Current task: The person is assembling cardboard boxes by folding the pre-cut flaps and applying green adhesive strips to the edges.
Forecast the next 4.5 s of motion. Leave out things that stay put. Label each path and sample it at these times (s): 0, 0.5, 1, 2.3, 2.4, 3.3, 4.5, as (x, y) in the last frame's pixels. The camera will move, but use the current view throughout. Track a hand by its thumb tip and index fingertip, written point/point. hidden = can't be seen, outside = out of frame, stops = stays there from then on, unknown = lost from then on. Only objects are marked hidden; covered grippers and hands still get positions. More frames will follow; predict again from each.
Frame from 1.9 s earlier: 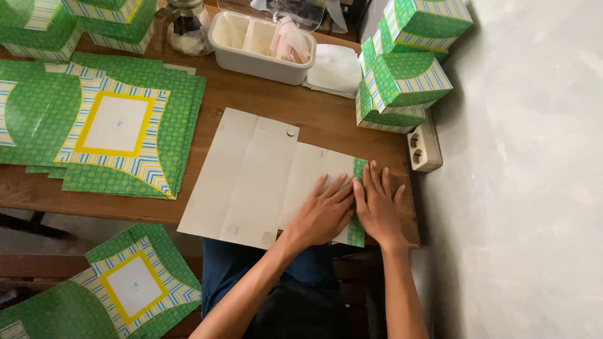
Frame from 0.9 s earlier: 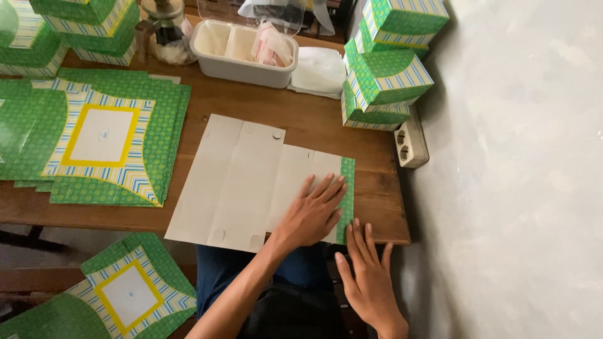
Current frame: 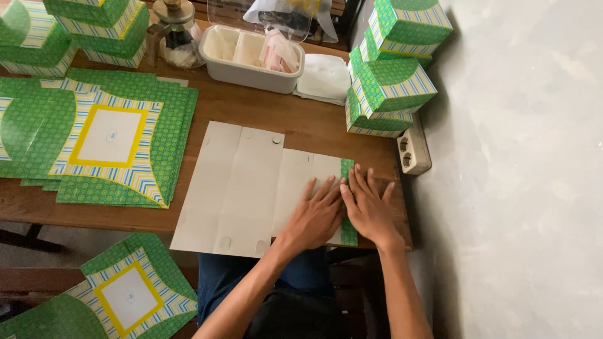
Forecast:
left hand: (341, 215)/(349, 191) (342, 213)/(347, 188) (344, 214)/(348, 187) (203, 244)/(212, 226) (194, 241)/(200, 225) (211, 128)/(213, 103) (346, 213)/(344, 188)
right hand: (341, 187)/(349, 172) (344, 224)/(351, 198) (342, 231)/(351, 207) (367, 207)/(370, 196) (361, 209)/(364, 197) (357, 205)/(351, 202) (348, 202)/(347, 191)

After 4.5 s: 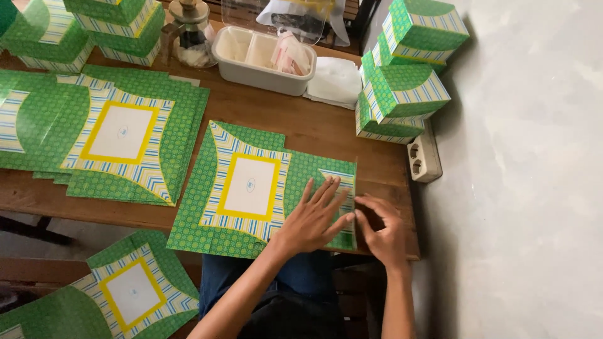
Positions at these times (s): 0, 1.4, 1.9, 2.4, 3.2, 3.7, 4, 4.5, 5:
left hand: (353, 220)/(351, 194) (345, 225)/(346, 193) stops
right hand: (355, 209)/(354, 198) (347, 191)/(350, 174) (347, 206)/(349, 185) (348, 258)/(350, 229) (353, 188)/(350, 175) (349, 226)/(350, 201) (348, 256)/(349, 230) (350, 213)/(350, 195) (353, 190)/(348, 171)

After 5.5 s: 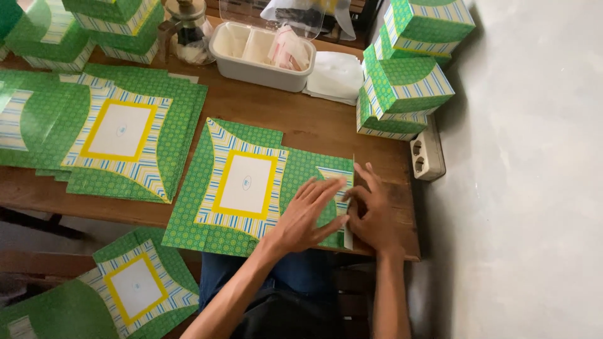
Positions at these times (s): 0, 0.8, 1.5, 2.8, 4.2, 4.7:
green and white cardboard box blank: (262, 191) (267, 202) (289, 170) (297, 149) stops
left hand: (346, 222)/(345, 181) (306, 274)/(317, 259) (268, 212)/(270, 192) (312, 250)/(315, 224) (309, 250)/(315, 225) (306, 253)/(316, 220)
right hand: (353, 205)/(345, 202) (369, 210)/(367, 194) (293, 219)/(312, 197) (340, 250)/(338, 230) (309, 234)/(315, 205) (306, 249)/(316, 218)

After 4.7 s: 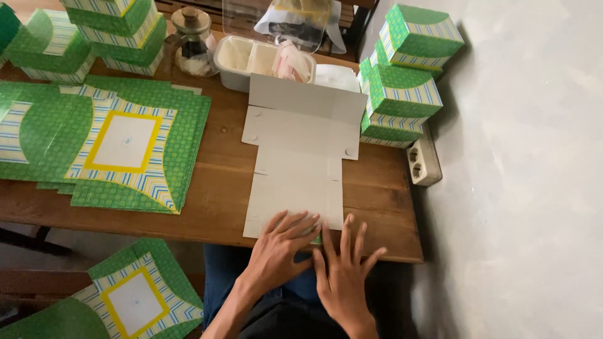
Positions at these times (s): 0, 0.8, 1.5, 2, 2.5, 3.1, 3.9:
left hand: (314, 257)/(323, 224) (318, 255)/(323, 228) (314, 254)/(322, 224) (317, 258)/(321, 228) (297, 249)/(311, 217) (263, 260)/(241, 225) (276, 259)/(268, 230)
right hand: (315, 253)/(323, 222) (320, 255)/(323, 227) (314, 252)/(322, 222) (318, 252)/(324, 226) (294, 232)/(310, 199) (278, 238)/(295, 204) (276, 246)/(270, 219)

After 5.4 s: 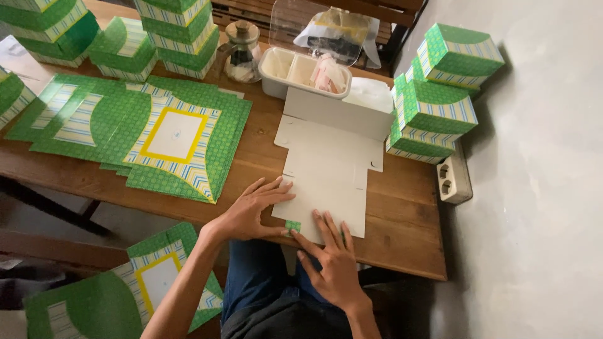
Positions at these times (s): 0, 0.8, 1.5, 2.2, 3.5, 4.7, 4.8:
left hand: (287, 234)/(295, 196) (292, 224)/(295, 198) (291, 230)/(296, 196) (286, 241)/(298, 223) (293, 224)/(311, 210) (346, 248)/(353, 225) (344, 249)/(351, 228)
right hand: (299, 252)/(291, 229) (299, 251)/(293, 229) (301, 251)/(294, 227) (361, 254)/(333, 237) (359, 237)/(366, 227) (346, 244)/(353, 219) (347, 237)/(354, 212)

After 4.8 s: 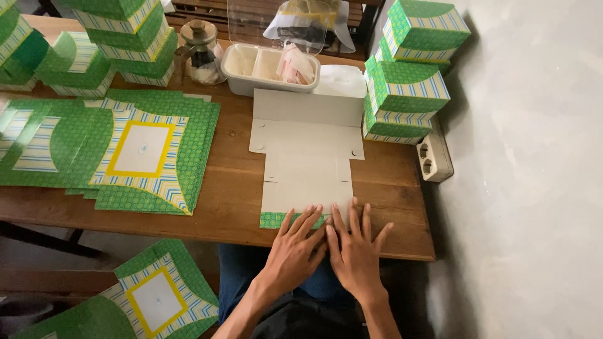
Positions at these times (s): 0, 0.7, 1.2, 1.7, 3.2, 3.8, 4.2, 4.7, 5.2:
left hand: (326, 243)/(331, 222) (327, 243)/(331, 219) (325, 242)/(329, 223) (328, 243)/(331, 219) (270, 233)/(265, 215) (271, 231)/(263, 214) (289, 243)/(280, 219) (284, 261)/(276, 227) (294, 239)/(277, 207)
right hand: (327, 231)/(333, 204) (332, 249)/(336, 222) (328, 224)/(330, 199) (332, 249)/(335, 222) (291, 226)/(302, 195) (293, 227)/(305, 196) (292, 231)/(288, 203) (286, 238)/(279, 220) (288, 238)/(279, 218)

